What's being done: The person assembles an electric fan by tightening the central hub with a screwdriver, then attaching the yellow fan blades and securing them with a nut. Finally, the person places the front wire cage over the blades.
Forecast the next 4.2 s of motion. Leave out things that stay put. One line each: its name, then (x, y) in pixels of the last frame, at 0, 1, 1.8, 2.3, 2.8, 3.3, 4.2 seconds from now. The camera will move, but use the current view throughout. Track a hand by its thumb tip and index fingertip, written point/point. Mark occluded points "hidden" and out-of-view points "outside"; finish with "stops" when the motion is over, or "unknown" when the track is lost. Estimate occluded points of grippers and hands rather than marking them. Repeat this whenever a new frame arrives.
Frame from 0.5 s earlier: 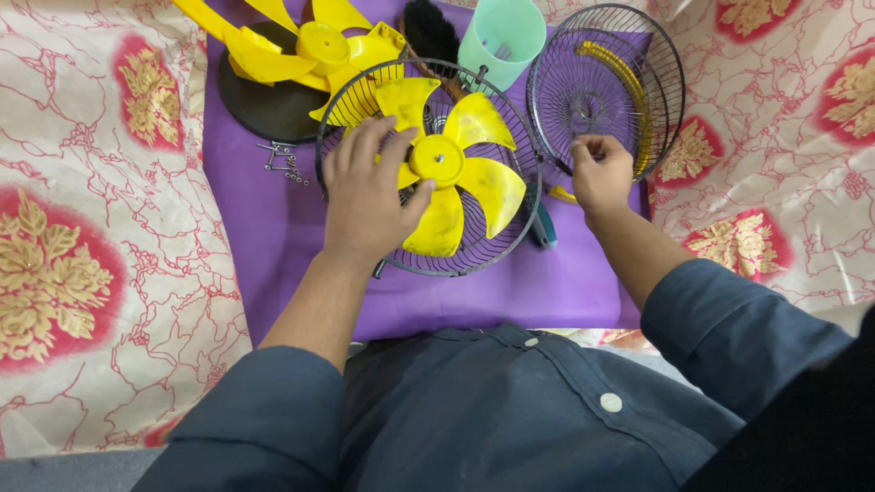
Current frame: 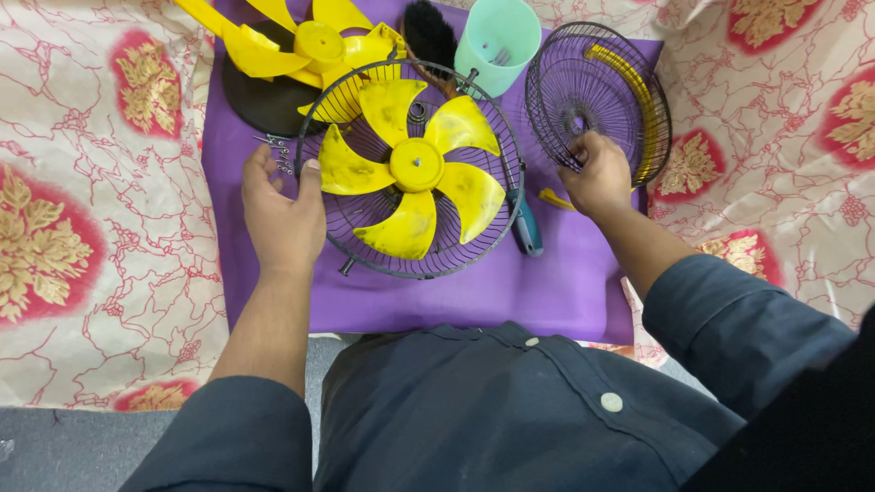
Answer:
black wire front fan cage: (595, 104) (630, 56) (506, 65) (507, 25) (403, 133) (406, 149) (410, 152)
left hand: (311, 167)/(264, 150) (310, 144)/(292, 127) (430, 110)/(415, 81) (316, 27)/(322, 3) (332, 134)/(296, 138) (343, 158)/(294, 148) (353, 165)/(299, 153)
right hand: (561, 171)/(578, 152) (564, 104)/(570, 97) (550, 180)/(575, 155) (683, 56)/(599, 70) (522, 118)/(503, 144) (513, 135)/(505, 160) (510, 146)/(509, 154)

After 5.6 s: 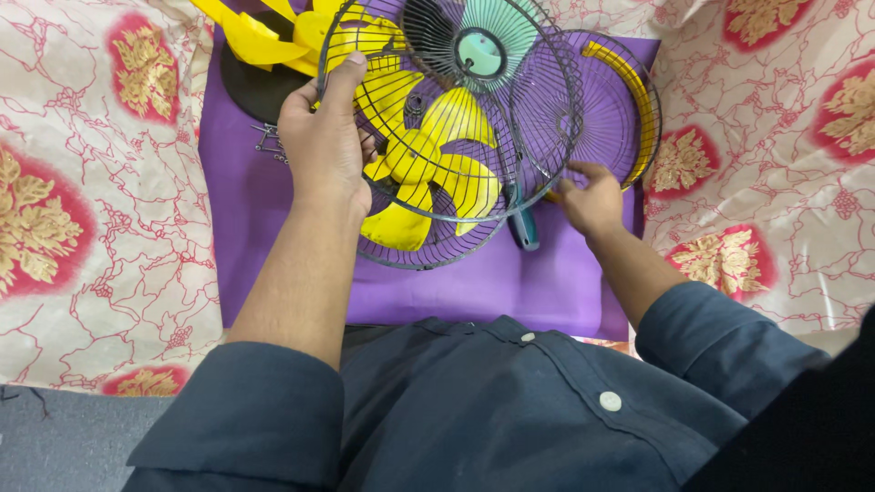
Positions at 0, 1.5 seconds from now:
black wire front fan cage: (458, 82) (608, 36)
left hand: (354, 57)/(340, 75) (587, 70)/(544, 68)
right hand: (565, 173)/(565, 161) (640, 89)/(656, 68)

